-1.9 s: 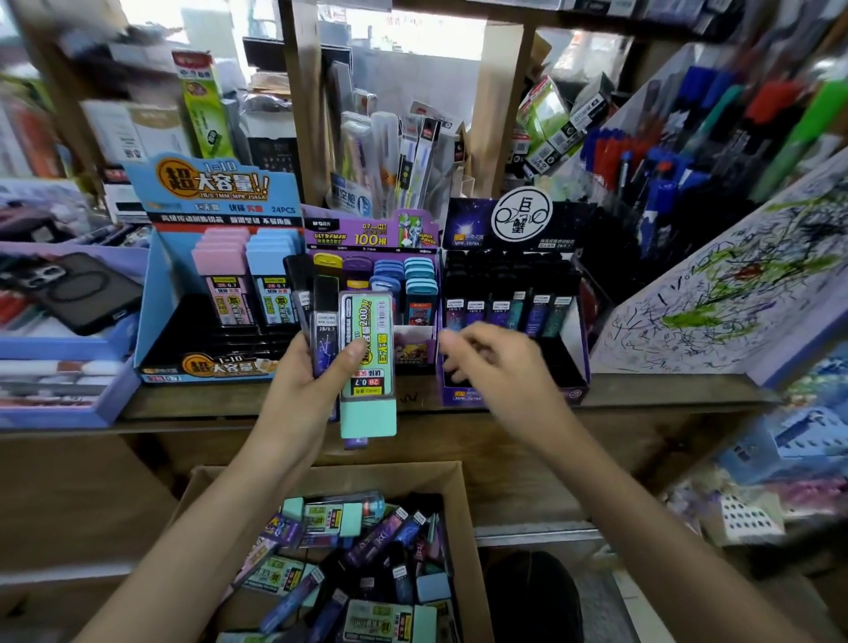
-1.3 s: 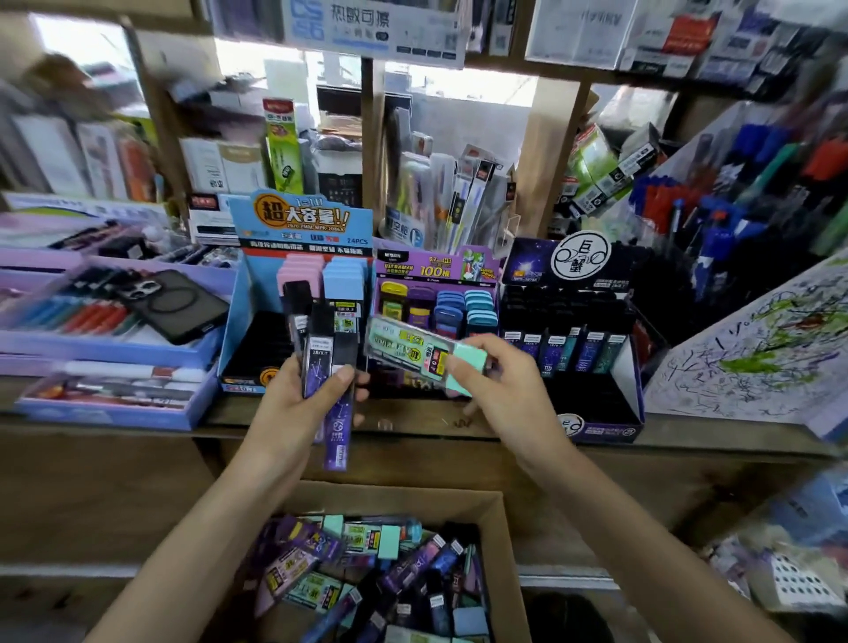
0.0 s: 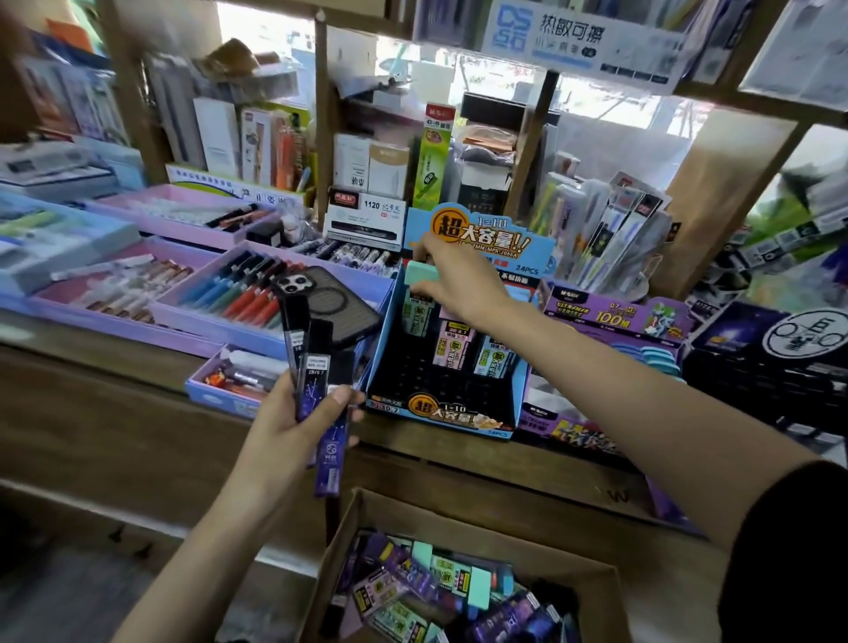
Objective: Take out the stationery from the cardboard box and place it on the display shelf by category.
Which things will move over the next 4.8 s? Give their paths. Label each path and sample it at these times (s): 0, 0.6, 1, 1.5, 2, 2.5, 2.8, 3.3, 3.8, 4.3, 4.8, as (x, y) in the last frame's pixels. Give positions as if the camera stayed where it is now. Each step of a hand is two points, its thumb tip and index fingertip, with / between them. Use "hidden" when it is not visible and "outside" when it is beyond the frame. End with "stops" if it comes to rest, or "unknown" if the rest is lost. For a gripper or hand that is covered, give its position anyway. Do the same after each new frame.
purple lead tube with black cap: (334, 427) (378, 427) (535, 438) (821, 442) (773, 438) (759, 440) stops
purple lead tube with black cap: (314, 382) (360, 383) (492, 403) (640, 435) (640, 445) (713, 470) (780, 469) (820, 444) (786, 448) hidden hidden
dark maroon lead tube with black cap: (295, 345) (344, 350) (477, 364) (620, 396) (614, 404) (677, 426) (723, 437) (655, 450) (668, 452) (810, 448) outside
left hand: (344, 391)/(344, 376) (394, 392)/(396, 383) (531, 411)/(531, 402) (682, 439)/(666, 466) (681, 462)/(662, 467) (762, 487)/(737, 478) (797, 482)/(775, 489) (700, 467)/(701, 493) (725, 477)/(704, 488) outside (824, 444)/(843, 404)
right hand: (409, 285)/(415, 258) (413, 330)/(408, 342) (573, 392)/(576, 381) outside (821, 417)/(818, 401) (843, 421)/(834, 402) outside outside (823, 425)/(816, 406) outside outside

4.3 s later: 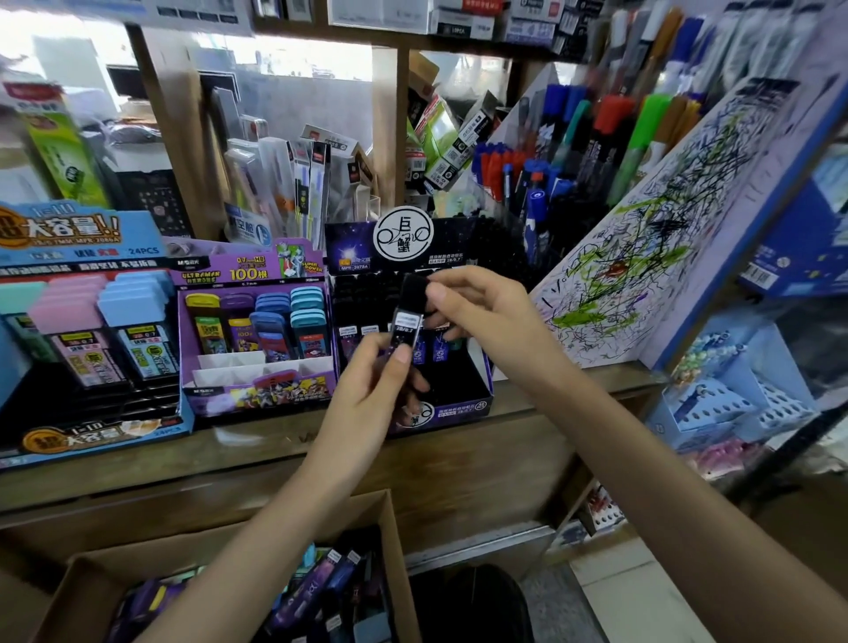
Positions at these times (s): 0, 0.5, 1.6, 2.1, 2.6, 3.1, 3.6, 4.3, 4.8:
dark maroon lead tube with black cap: (405, 331) (482, 295) (459, 329) stops
blue lead tube with black cap: hidden hidden hidden (337, 578) (337, 578) (352, 598) (331, 571) (287, 573) (207, 637)
pink-purple lead tube with black cap: hidden hidden hidden (311, 584) (311, 584) (327, 595) (311, 570) (265, 583) outside
teal lead tube with black cap: hidden hidden hidden hidden hidden hidden hidden (321, 609) outside
left hand: (408, 347)/(420, 347) (428, 323)/(434, 285) (415, 323)/(425, 286) (252, 625)/(262, 592) (314, 605)/(308, 576) (344, 628)/(329, 585) (344, 599)/(311, 585) (291, 604)/(277, 600) outside
right hand: (428, 291)/(422, 288) (501, 260)/(503, 251) (465, 297)/(459, 271) (362, 573)/(351, 559) (379, 589)/(392, 541) (383, 592)/(396, 539) (382, 593)/(398, 539) (384, 593)/(383, 552) outside/(364, 626)

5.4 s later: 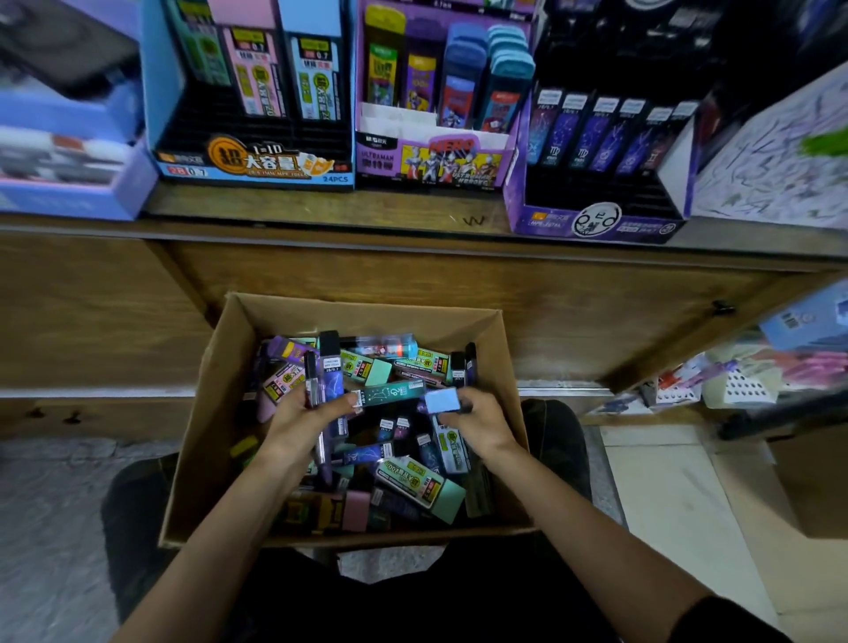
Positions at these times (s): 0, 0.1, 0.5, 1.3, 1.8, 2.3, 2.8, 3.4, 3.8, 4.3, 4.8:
blue lead tube with black cap: (333, 381) (323, 364) (348, 335) (272, 180) (121, 110) (132, 120) (182, 106) (217, 64) (337, 93) (432, 122) (452, 155)
pink-purple lead tube with black cap: (314, 398) (308, 386) (327, 353) (231, 182) (59, 108) (72, 123) (113, 105) (166, 69) (295, 96) (396, 110) (421, 141)
teal lead tube with black cap: (387, 394) (380, 374) (393, 348) (318, 185) (176, 113) (187, 123) (238, 143) (334, 104) (406, 171) (595, 54) (572, 103)
light-blue capped lead case: (449, 431) (451, 410) (429, 360) (439, 153) (302, 19) (308, 56) stops
purple Ultraman lead case: (322, 444) (322, 429) (345, 406) (251, 274) (138, 230) (142, 231) (165, 215) (251, 195) (323, 217) (400, 221) (413, 240)
left hand: (357, 397)/(350, 382) (350, 380)/(344, 370) (375, 352)/(369, 344) (307, 217)/(296, 199) (180, 154)/(176, 156) (188, 161)/(185, 151) (228, 150)/(224, 153) (281, 90)/(274, 94) (388, 139)/(369, 122) (440, 125)/(443, 131) (461, 159)/(458, 169)
right hand: (439, 418)/(438, 400) (446, 393)/(444, 376) (438, 325)/(424, 319) (435, 108)/(441, 97) outside (317, 44)/(316, 10) (250, 94)/(246, 95) (373, 136)/(387, 134) (407, 115)/(392, 104) outside (578, 62)/(584, 41)

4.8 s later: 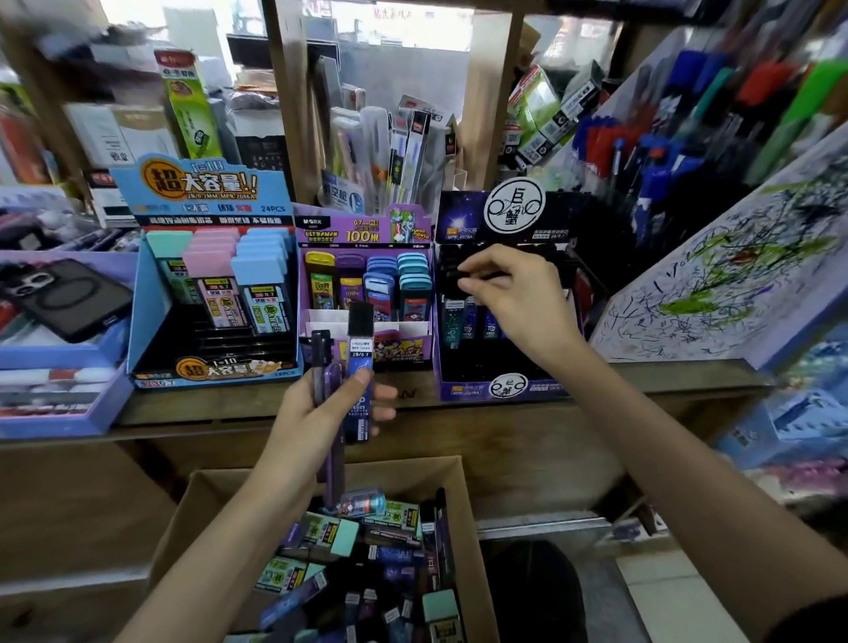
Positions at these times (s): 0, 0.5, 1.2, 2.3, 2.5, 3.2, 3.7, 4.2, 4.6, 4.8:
blue lead tube with black cap: (359, 369) (383, 366) (495, 290) (475, 319) stops
pink-purple lead tube with black cap: (321, 377) (343, 374) (358, 378) (404, 389) (407, 386) (505, 311) (497, 319) stops
purple Ultraman lead case: (334, 437) (355, 438) (357, 433) (390, 429) (391, 428) (372, 414) (382, 414) (366, 398) (342, 273) (351, 258)
left hand: (366, 371)/(374, 368) (389, 370)/(399, 369) (406, 366)/(409, 377) (406, 369)/(405, 346) (404, 367)/(408, 352) (377, 364)/(386, 363) (389, 368)/(395, 367) (379, 368)/(385, 346) (300, 359)/(291, 320) (308, 364)/(306, 329)
right hand: (459, 281)/(457, 271) (459, 281)/(459, 261) (517, 255)/(512, 251) (422, 350)/(418, 346) (427, 347)/(422, 345) (520, 276)/(517, 265) (509, 289)/(507, 283) (382, 350)/(374, 345) (349, 230)/(344, 227) (354, 219)/(350, 216)

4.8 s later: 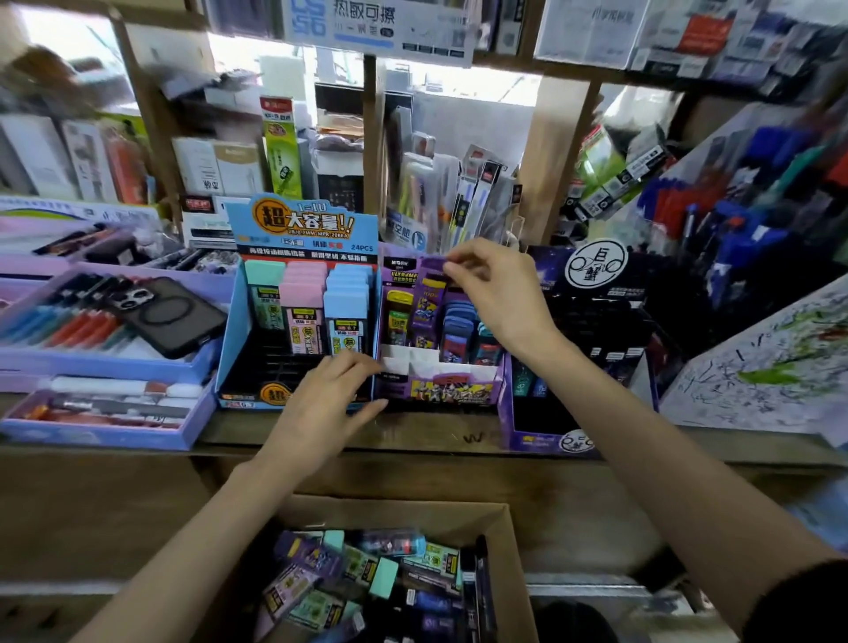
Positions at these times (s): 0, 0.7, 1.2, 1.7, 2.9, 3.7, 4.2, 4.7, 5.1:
purple Ultraman lead case: (429, 300) (426, 332) stops
dark blue lead tube with black cap: hidden hidden hidden hidden hidden (377, 626) (430, 627) (421, 583) (540, 499)
pink-and-blue lead tube with black cap: hidden hidden hidden hidden hidden (356, 627) (404, 598) (399, 549) (445, 480)
blue lead tube with black cap: hidden hidden hidden hidden outside (319, 605) (349, 588) (383, 551) (427, 478)
left hand: (384, 400)/(384, 365) (373, 401)/(380, 368) (374, 403)/(380, 363) (361, 508)/(369, 483) outside/(357, 616) (322, 630)/(316, 597) (366, 603)/(356, 595) (400, 553)/(394, 527) (446, 494)/(444, 491)
right hand: (446, 266)/(442, 263) (436, 298)/(435, 298) (432, 310)/(435, 307) (444, 463)/(437, 456) outside/(404, 640) outside/(379, 642) (403, 574)/(414, 570) (409, 524)/(405, 535) (528, 445)/(533, 467)

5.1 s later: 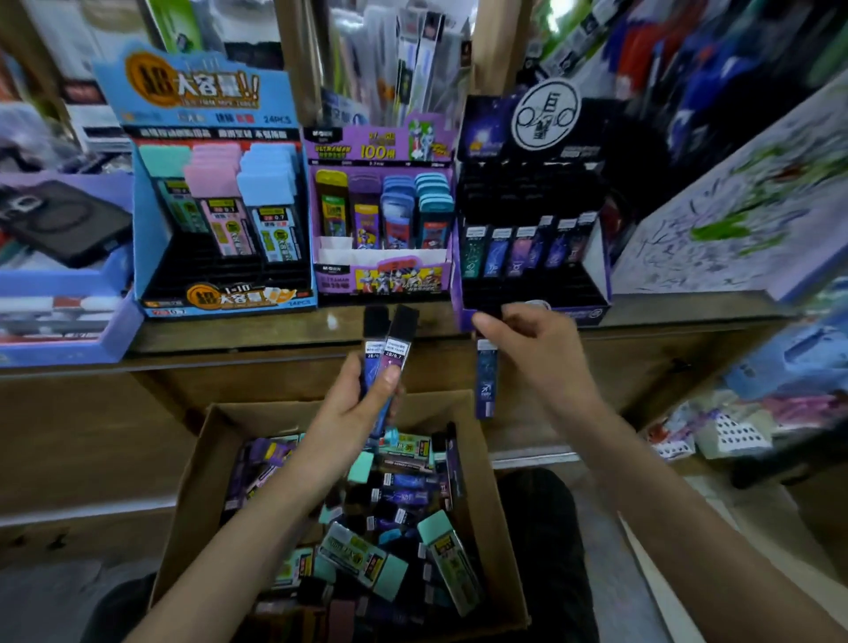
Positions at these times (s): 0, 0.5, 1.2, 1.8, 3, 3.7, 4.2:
dark blue lead tube with black cap: (486, 367) (563, 231) (545, 241) hidden (546, 244) stops
pink-and-blue lead tube with black cap: (392, 361) (438, 280) (435, 282) (529, 252) (568, 245) stops
blue lead tube with black cap: (374, 361) (424, 274) (421, 276) (479, 275) (484, 282) (520, 286) (634, 203)
blue lead tube with black cap: hidden hidden hidden hidden hidden (489, 342) (461, 327)
left hand: (392, 373)/(393, 373) (440, 292)/(437, 299) (438, 293)/(437, 303) (486, 279)/(491, 286) (487, 290)/(493, 298) (517, 298)/(521, 304) (471, 301)/(483, 310)
right hand: (473, 318)/(477, 337) (560, 201)/(564, 189) (556, 197)/(558, 183) (559, 218)/(561, 207) (574, 218)/(578, 207) (518, 262)/(523, 247) (652, 175)/(658, 159)

